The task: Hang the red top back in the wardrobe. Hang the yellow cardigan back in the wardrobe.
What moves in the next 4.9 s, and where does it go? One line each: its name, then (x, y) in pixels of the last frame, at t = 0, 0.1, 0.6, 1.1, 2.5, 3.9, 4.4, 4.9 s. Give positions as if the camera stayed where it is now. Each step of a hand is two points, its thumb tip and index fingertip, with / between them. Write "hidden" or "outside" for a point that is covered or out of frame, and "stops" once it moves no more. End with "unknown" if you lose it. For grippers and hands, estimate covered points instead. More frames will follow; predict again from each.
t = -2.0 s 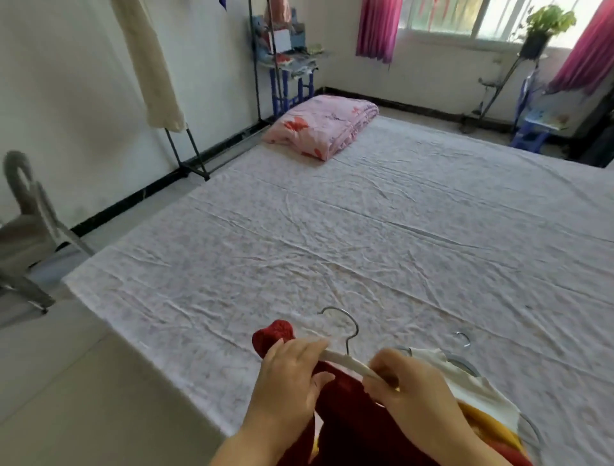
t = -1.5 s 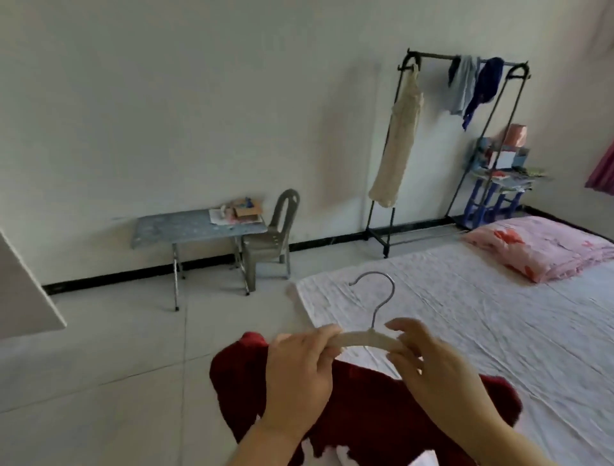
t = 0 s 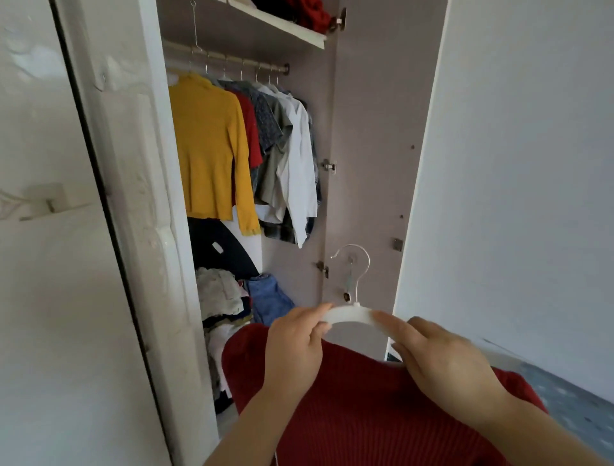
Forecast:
dark red top on a white hanger: (369, 418) (352, 377) (296, 255) (248, 200) (199, 139) hidden hidden hidden
left hand: (321, 322)/(331, 301) (311, 297)/(320, 278) (263, 226)/(268, 214) (215, 183)/(207, 167) (166, 174)/(158, 160) (271, 387)/(251, 403) outside outside
right hand: (399, 368)/(373, 321) (376, 320)/(352, 284) (312, 243)/(298, 220) (244, 170)/(233, 155) (176, 104)/(168, 94) (245, 356)/(239, 371) outside outside

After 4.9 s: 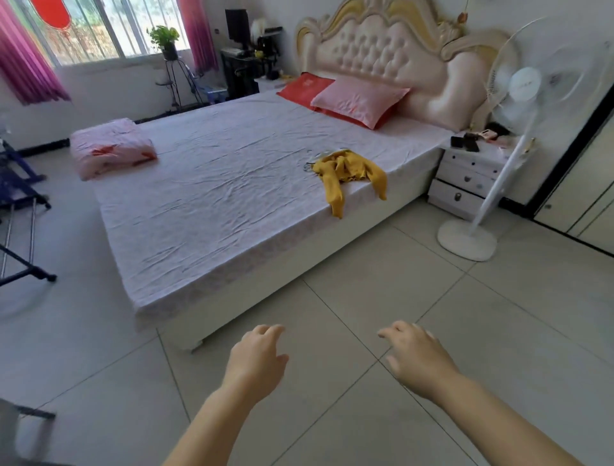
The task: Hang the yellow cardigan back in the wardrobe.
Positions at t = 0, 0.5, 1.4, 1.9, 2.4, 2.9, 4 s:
yellow cardigan with white collar on a grey hanger: (345, 168) (345, 168) (345, 168) (345, 168) (345, 168) (340, 168) (334, 120)
left hand: (287, 348)/(284, 318) (304, 232)/(302, 219) (335, 147)/(330, 144) (323, 131)/(319, 128) (318, 133)/(313, 133) (318, 149)/(314, 150) (316, 109)/(307, 105)
right hand: (381, 348)/(373, 324) (365, 234)/(361, 224) (363, 146)/(359, 143) (349, 129)/(345, 129) (335, 133)/(330, 137) (321, 151)/(319, 153) (318, 104)/(322, 97)

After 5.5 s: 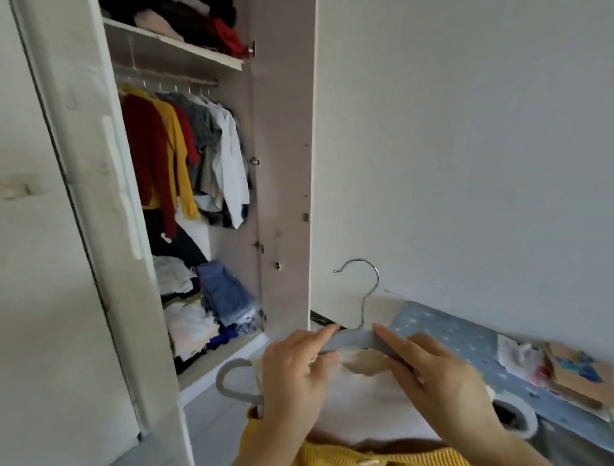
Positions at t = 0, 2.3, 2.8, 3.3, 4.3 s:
yellow cardigan with white collar on a grey hanger: (369, 447) hidden hidden hidden (104, 163)

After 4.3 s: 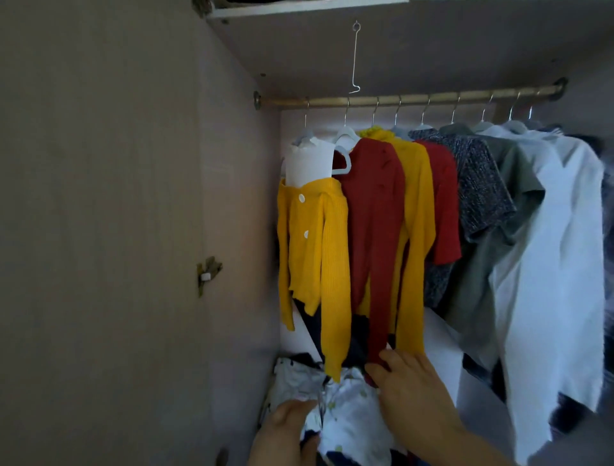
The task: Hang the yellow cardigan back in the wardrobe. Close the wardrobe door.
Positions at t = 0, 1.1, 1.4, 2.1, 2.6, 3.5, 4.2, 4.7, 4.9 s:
white patterned left wardrobe door: (101, 240) (127, 233) (167, 196) (290, 214) (289, 223) (300, 225) hidden hidden hidden
left hand: (314, 406)/(311, 370) outside outside (382, 398)/(346, 318) (389, 362)/(401, 300) (377, 323)/(391, 284) outside unknown
right hand: (383, 427)/(371, 390) outside unknown

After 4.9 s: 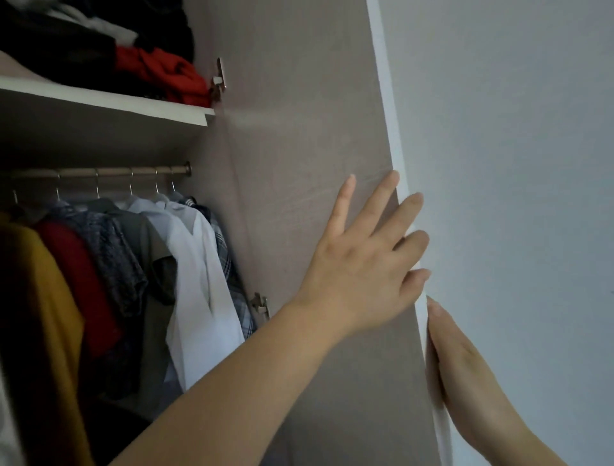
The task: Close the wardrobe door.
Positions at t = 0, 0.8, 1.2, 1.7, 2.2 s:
white patterned right wardrobe door: (326, 240) (156, 317) (147, 316) (141, 298) (141, 310)
left hand: (413, 261)/(399, 242) (44, 339)/(43, 284) outside (2, 348)/(2, 302) outside
right hand: (432, 299)/(392, 283) outside/(80, 375) outside/(19, 373) (13, 415)/(52, 367) outside/(48, 422)

